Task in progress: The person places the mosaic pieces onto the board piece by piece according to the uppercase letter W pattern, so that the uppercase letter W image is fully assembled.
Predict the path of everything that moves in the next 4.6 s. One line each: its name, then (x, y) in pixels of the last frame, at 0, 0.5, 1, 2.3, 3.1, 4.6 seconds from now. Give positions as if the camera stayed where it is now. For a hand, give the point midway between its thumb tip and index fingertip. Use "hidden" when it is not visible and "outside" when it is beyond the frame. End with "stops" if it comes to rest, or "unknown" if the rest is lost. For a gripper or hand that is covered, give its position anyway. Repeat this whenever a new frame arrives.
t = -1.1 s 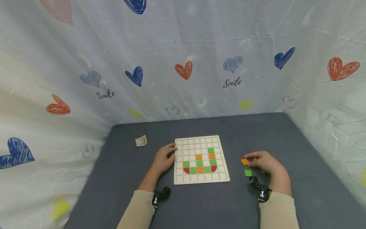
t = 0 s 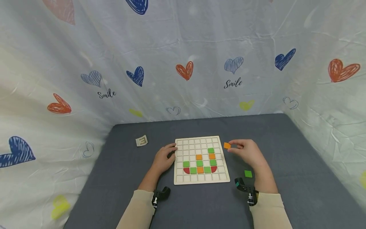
orange square mosaic tile: (227, 146) (213, 144) (195, 148) (186, 158) stops
right hand: (228, 147) (213, 145) (194, 149) (186, 158) (184, 158) (245, 173)

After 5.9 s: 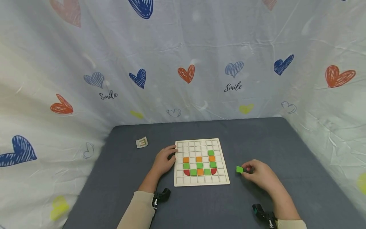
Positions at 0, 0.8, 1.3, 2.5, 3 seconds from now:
green square mosaic tile: (240, 169) (210, 150) (192, 146) (185, 154) (185, 154)
right hand: (241, 172) (212, 152) (193, 148) (185, 154) (185, 153)

